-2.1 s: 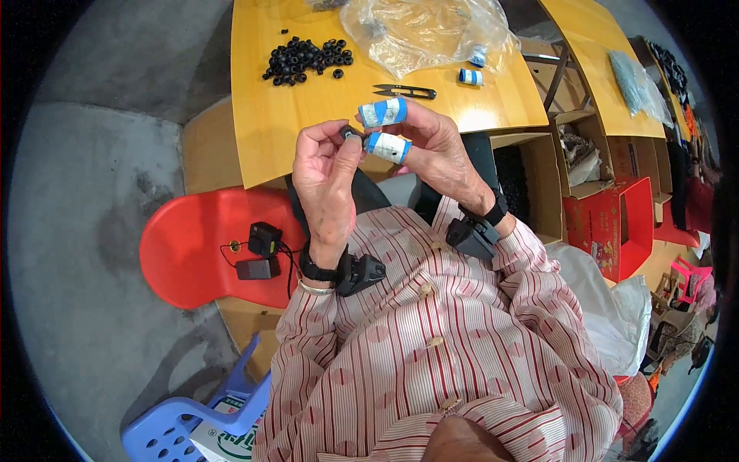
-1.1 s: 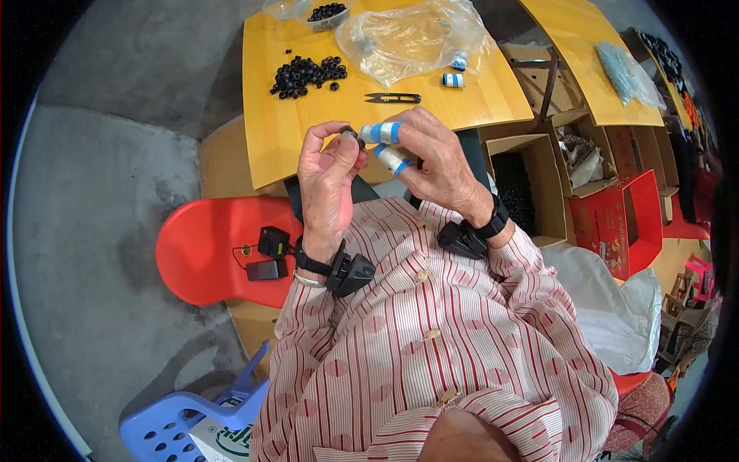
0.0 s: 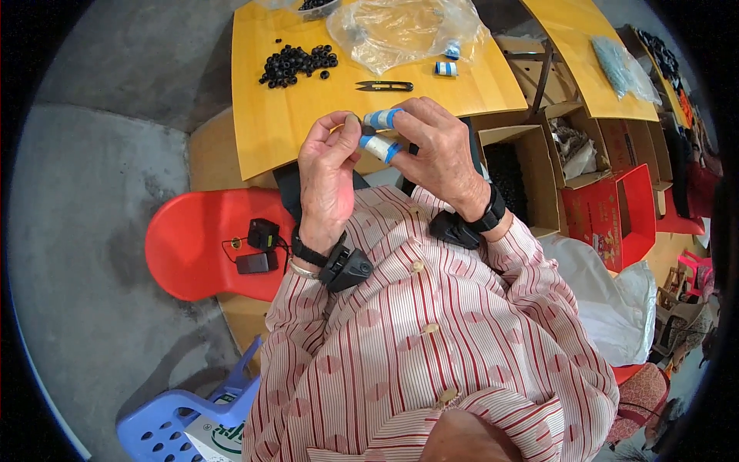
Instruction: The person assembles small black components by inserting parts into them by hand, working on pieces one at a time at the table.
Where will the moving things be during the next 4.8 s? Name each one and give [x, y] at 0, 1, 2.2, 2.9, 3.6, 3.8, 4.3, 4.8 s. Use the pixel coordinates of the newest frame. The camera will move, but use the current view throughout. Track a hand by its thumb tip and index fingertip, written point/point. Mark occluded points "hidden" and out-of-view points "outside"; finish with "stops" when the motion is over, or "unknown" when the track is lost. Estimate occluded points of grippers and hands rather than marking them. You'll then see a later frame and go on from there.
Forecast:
black plastic wheel assembly: [366, 129] [366, 131] [391, 149] [391, 151] [392, 156] [388, 156] [396, 162] [400, 166]
left hand: [348, 121]/[346, 115] [359, 128]/[353, 119] [369, 139]/[396, 144] [372, 137]/[389, 139] [389, 164]/[391, 143] [390, 167]/[394, 144] [395, 175]/[397, 157] [398, 180]/[401, 163]
right hand: [378, 148]/[388, 129] [389, 147]/[390, 128] [414, 143]/[412, 130] [411, 153]/[409, 144] [411, 164]/[410, 151] [411, 168]/[409, 154] [413, 159]/[413, 146] [419, 164]/[411, 148]

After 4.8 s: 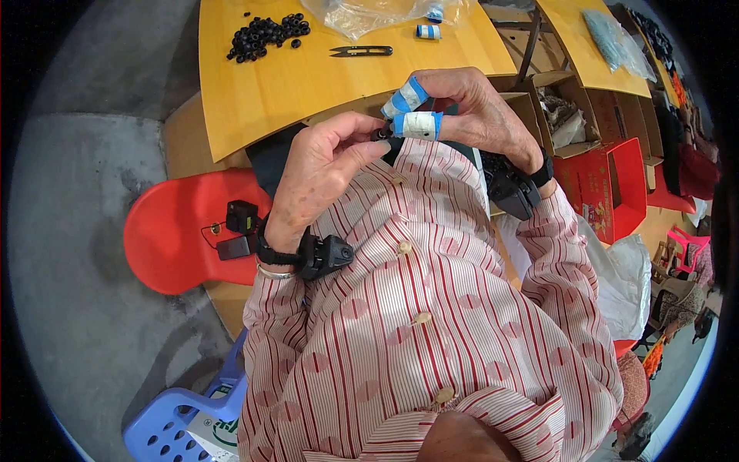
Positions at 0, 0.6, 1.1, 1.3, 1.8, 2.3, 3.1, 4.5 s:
black plastic wheel assembly: [381, 134] [382, 135] [381, 128] [378, 126] [376, 123] [380, 119] [392, 123] [401, 136]
left hand: [380, 150]/[381, 131] [380, 149]/[381, 132] [378, 142]/[384, 130] [377, 141]/[382, 130] [371, 135]/[377, 129] [373, 128]/[377, 124] [387, 131]/[390, 128] [389, 140]/[396, 131]
right hand: [402, 131]/[393, 113] [402, 134]/[398, 114] [397, 135]/[397, 110] [395, 133]/[400, 111] [404, 132]/[406, 106] [407, 141]/[386, 95] [404, 147]/[395, 105] [404, 148]/[406, 113]

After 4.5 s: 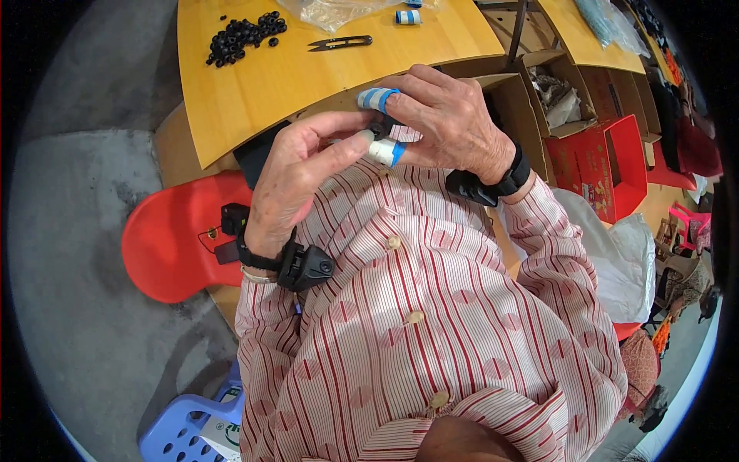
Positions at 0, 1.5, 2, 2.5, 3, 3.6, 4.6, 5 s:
black plastic wheel assembly: [378, 129] [377, 148] [373, 151] [374, 147] [476, 94] hidden hidden hidden
left hand: [363, 136]/[372, 125] [386, 192]/[376, 105] [378, 184]/[380, 113] [379, 178]/[378, 113] [331, 161]/[325, 117] [255, 94]/[256, 86] [268, 48]/[265, 42] [286, 46]/[275, 29]
right hand: [384, 141]/[381, 105] [378, 171]/[382, 130] [381, 172]/[378, 132] [383, 162]/[383, 130] [472, 105]/[481, 96] [504, 138]/[512, 127] [499, 151]/[494, 135] [490, 161]/[485, 144]

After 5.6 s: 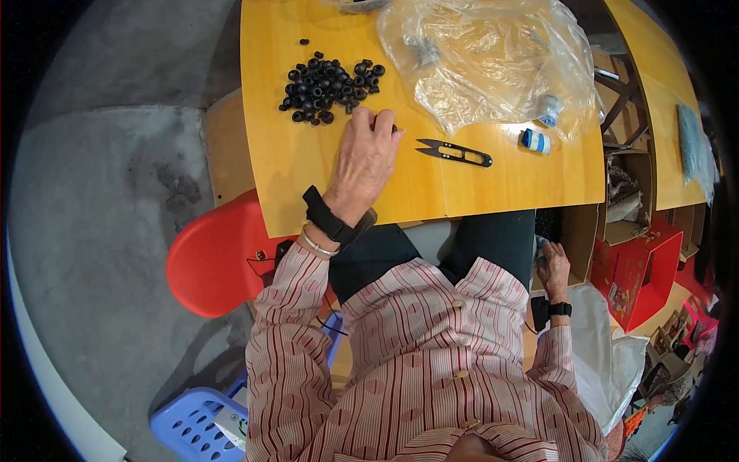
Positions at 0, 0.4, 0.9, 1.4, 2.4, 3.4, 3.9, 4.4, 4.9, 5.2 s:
round black plastic wheel: [391, 127] [373, 104] hidden hidden hidden hidden hidden hidden hidden hidden
round black plastic wheel: hidden hidden hidden hidden [357, 98] [399, 145] [416, 161] [417, 160] [406, 155] [409, 154]
left hand: [397, 136]/[390, 116] [386, 107]/[375, 100] outside [300, 82]/[300, 80] [360, 108]/[353, 90] [400, 148]/[392, 137] [419, 168]/[412, 156] [418, 164]/[412, 154] [409, 159]/[405, 153] [411, 154]/[413, 147]
right hand: [543, 263]/[543, 247] [541, 259]/[542, 245] [541, 266]/[542, 252] [566, 238]/[566, 225] [561, 224]/[564, 229] [551, 169]/[555, 150] [502, 60]/[491, 40] [492, 62]/[476, 43] [477, 94]/[468, 74] [448, 153]/[440, 136]

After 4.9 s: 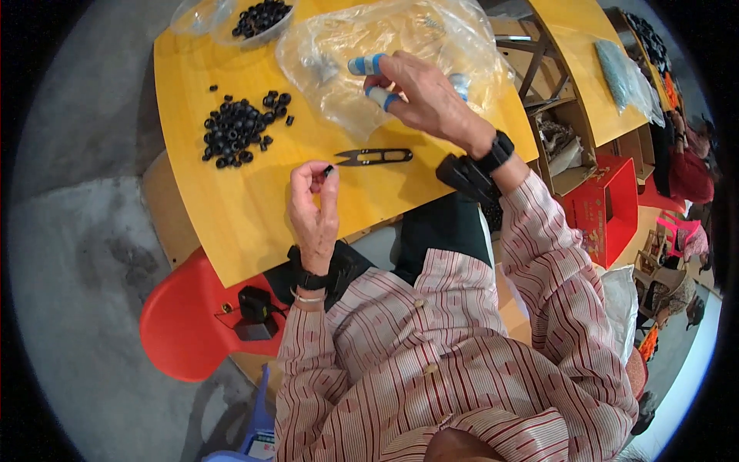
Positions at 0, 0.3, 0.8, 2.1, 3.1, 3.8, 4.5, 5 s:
round black plastic wheel: [328, 171] [330, 169] hidden [337, 172] [344, 174] [348, 172] stops
left hand: [331, 174]/[327, 169] [331, 168]/[333, 162] [330, 174]/[333, 175] [344, 174]/[336, 167] [354, 182]/[338, 162] [352, 180]/[346, 162] [357, 178]/[350, 163] [360, 178]/[351, 163]
right hand: [383, 92]/[369, 75] [366, 157]/[353, 142] [366, 172]/[338, 153] [354, 169]/[343, 145] [364, 169]/[357, 147] [364, 174]/[355, 154] [350, 124]/[330, 111] [320, 112]/[294, 102]

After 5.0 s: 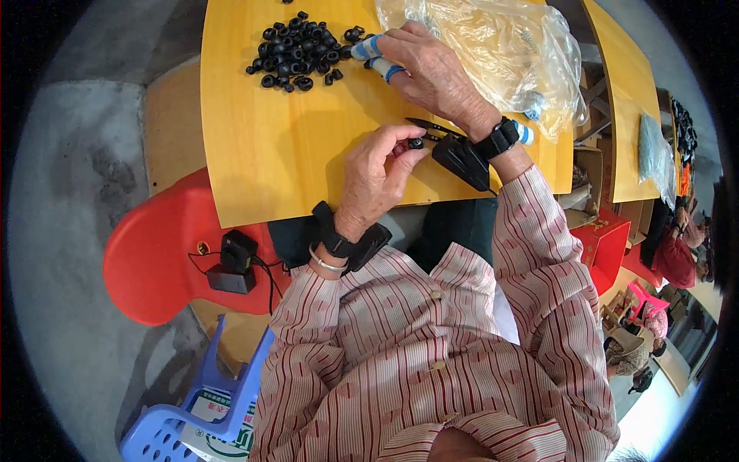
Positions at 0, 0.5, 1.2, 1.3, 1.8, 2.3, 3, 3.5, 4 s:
round black plastic wheel: [416, 143] [416, 144] [413, 141] [412, 140] [382, 126] [371, 121] [374, 123] [378, 128] [392, 130]
small black plastic sleeve: [368, 65] hidden hidden hidden [404, 121] [396, 130] [396, 126] [406, 122] [407, 129]
left hand: [420, 152]/[417, 134] [420, 154]/[417, 136] [418, 149]/[415, 133] [417, 149]/[415, 131] [390, 131]/[378, 116] [382, 130]/[370, 113] [383, 131]/[370, 112] [388, 134]/[376, 113] [400, 137]/[390, 116]
right hand: [397, 71]/[376, 49] [396, 79]/[375, 60] [402, 73]/[374, 58] [398, 70]/[374, 55] [427, 124]/[407, 105] [407, 140]/[400, 104] [401, 135]/[403, 102] [417, 127]/[422, 92] [417, 129]/[416, 93]

